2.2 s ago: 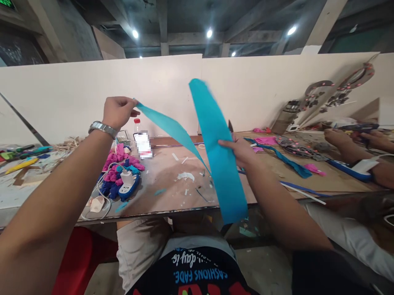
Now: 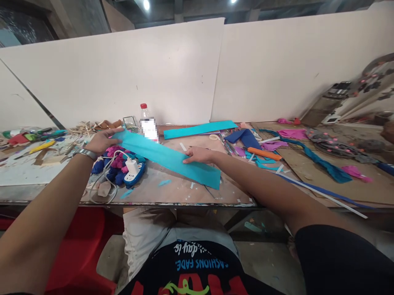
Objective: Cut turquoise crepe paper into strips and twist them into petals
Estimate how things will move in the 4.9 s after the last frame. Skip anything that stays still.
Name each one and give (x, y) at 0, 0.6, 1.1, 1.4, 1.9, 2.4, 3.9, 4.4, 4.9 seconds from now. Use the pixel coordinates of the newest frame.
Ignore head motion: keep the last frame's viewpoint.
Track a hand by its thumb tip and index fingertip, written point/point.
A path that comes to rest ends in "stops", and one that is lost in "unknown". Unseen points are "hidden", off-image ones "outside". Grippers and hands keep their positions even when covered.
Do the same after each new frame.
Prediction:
turquoise crepe paper strip: (167, 159) (160, 161) stops
right hand: (183, 165)/(185, 165) (200, 162)/(200, 162) (199, 163)/(199, 161) (201, 162)/(201, 160) (202, 160)/(202, 160) (205, 157)/(203, 161) (203, 163)/(199, 164) stops

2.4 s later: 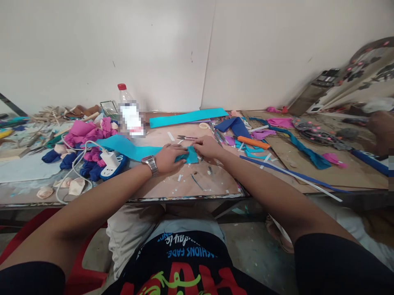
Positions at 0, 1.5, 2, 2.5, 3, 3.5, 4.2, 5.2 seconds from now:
right hand: (194, 146)/(192, 151) (193, 153)/(189, 154) (191, 154)/(188, 154) (191, 153)/(188, 155) (195, 152)/(189, 156) (199, 152)/(194, 157) (198, 152)/(192, 156) (195, 152)/(189, 156)

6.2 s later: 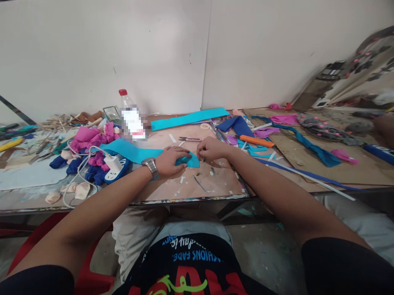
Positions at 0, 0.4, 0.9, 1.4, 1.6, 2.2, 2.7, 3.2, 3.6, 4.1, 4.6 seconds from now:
left hand: (187, 166)/(193, 157) (187, 166)/(192, 157) (187, 166)/(191, 156) (189, 165)/(191, 157) (187, 160)/(191, 156) (186, 151)/(191, 150) (190, 158)/(193, 153) (190, 163)/(192, 158) stops
right hand: (203, 154)/(199, 160) (201, 155)/(194, 153) (199, 157)/(193, 154) (201, 157)/(193, 155) (201, 157)/(192, 155) (198, 162)/(189, 151) (201, 154)/(193, 153) (201, 152)/(193, 155) (201, 153)/(193, 157) (199, 154)/(193, 158) (199, 155)/(194, 160)

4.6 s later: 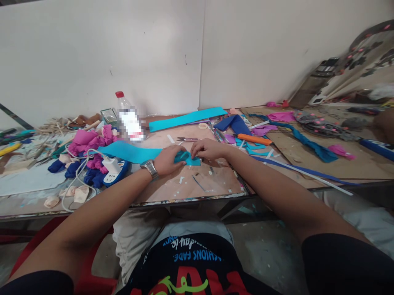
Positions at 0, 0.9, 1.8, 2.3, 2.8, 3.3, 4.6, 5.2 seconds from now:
left hand: (186, 163)/(187, 152) (186, 163)/(188, 153) (185, 164)/(188, 152) (185, 164)/(190, 152) (187, 163)/(190, 152) (190, 170)/(193, 161) stops
right hand: (198, 155)/(193, 160) (198, 155)/(193, 159) (195, 155)/(191, 153) (194, 155)/(191, 154) (198, 154)/(190, 157) (200, 155)/(190, 158) (205, 157)/(189, 158) (207, 157)/(190, 158)

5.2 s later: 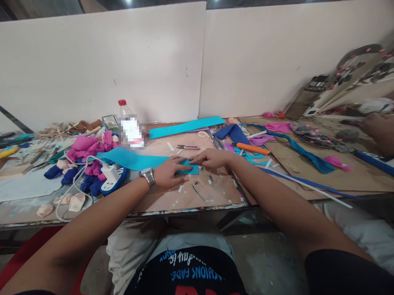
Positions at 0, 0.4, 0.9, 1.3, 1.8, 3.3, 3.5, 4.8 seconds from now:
left hand: (189, 180)/(193, 170) (189, 180)/(193, 167) (190, 179)/(192, 162) (191, 178)/(193, 161) (190, 177)/(192, 160) (191, 175)/(191, 165) stops
right hand: (206, 165)/(188, 165) (206, 165)/(188, 165) (204, 166)/(189, 165) (199, 163)/(189, 162) (205, 164)/(190, 165) (201, 160)/(195, 162) (203, 160)/(197, 163) (198, 161)/(188, 161)

